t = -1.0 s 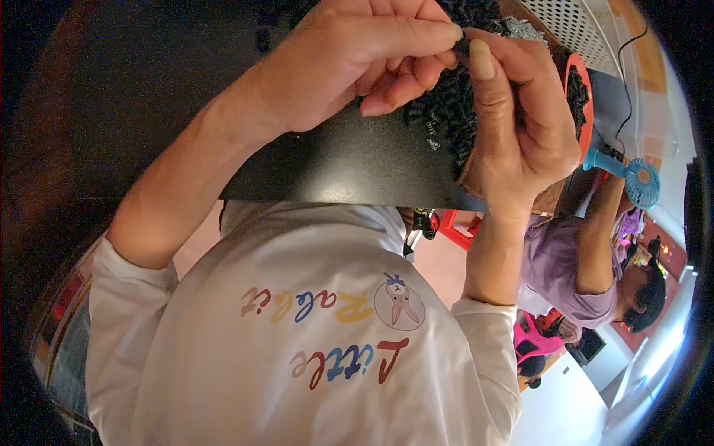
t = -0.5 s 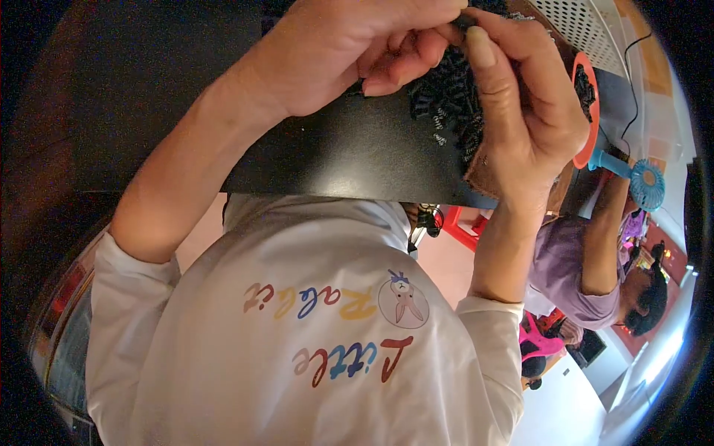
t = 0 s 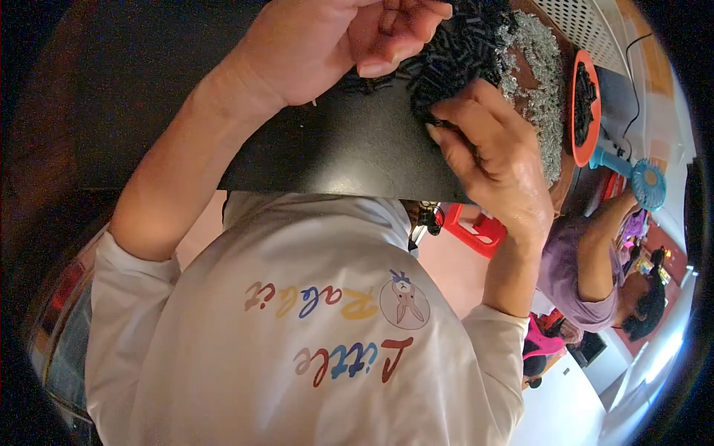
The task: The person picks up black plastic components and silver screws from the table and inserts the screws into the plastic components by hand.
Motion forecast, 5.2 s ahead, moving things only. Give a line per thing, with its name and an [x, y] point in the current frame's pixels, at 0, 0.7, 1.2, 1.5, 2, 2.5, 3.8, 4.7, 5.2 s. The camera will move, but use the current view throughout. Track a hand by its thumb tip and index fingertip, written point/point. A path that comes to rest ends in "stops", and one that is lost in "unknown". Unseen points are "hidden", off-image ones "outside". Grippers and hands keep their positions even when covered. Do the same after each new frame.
black plastic housing: hidden hidden [481, 34] [486, 44] [497, 54] [502, 54] [508, 57] [512, 50] [517, 55]
small black plastic insert: hidden [462, 82] [531, 68] [519, 71] [518, 74] [519, 73] [517, 75] [524, 69] [526, 74]
right hand: [447, 132]/[450, 119] [469, 97]/[474, 87] [539, 84]/[546, 63] [517, 86]/[536, 73] [516, 88]/[538, 78] [519, 91]/[539, 84] [525, 98]/[537, 90] [524, 93]/[539, 79] [528, 93]/[540, 82]

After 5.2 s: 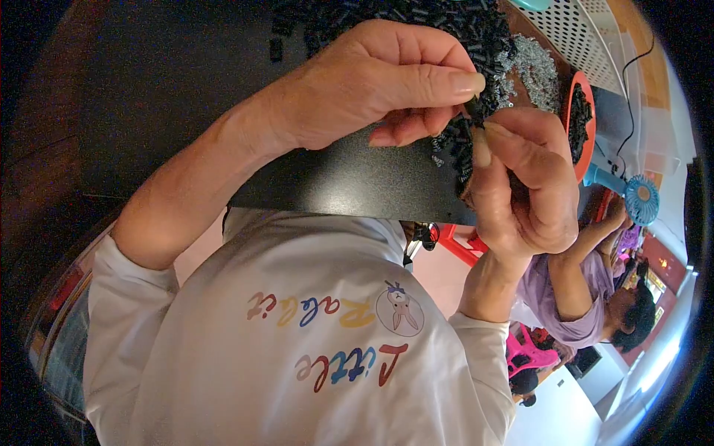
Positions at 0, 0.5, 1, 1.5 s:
black plastic housing: [473, 107] [453, 89] [447, 60] [456, 74]
small black plastic insert: [480, 124] [460, 101] [456, 80] [464, 91]
left hand: [474, 80]/[470, 101] [454, 61]/[451, 85] [441, 27]/[445, 58] [451, 45]/[453, 70]
right hand: [482, 139]/[489, 132] [461, 120]/[472, 110] [455, 99]/[470, 85] [464, 112]/[478, 98]

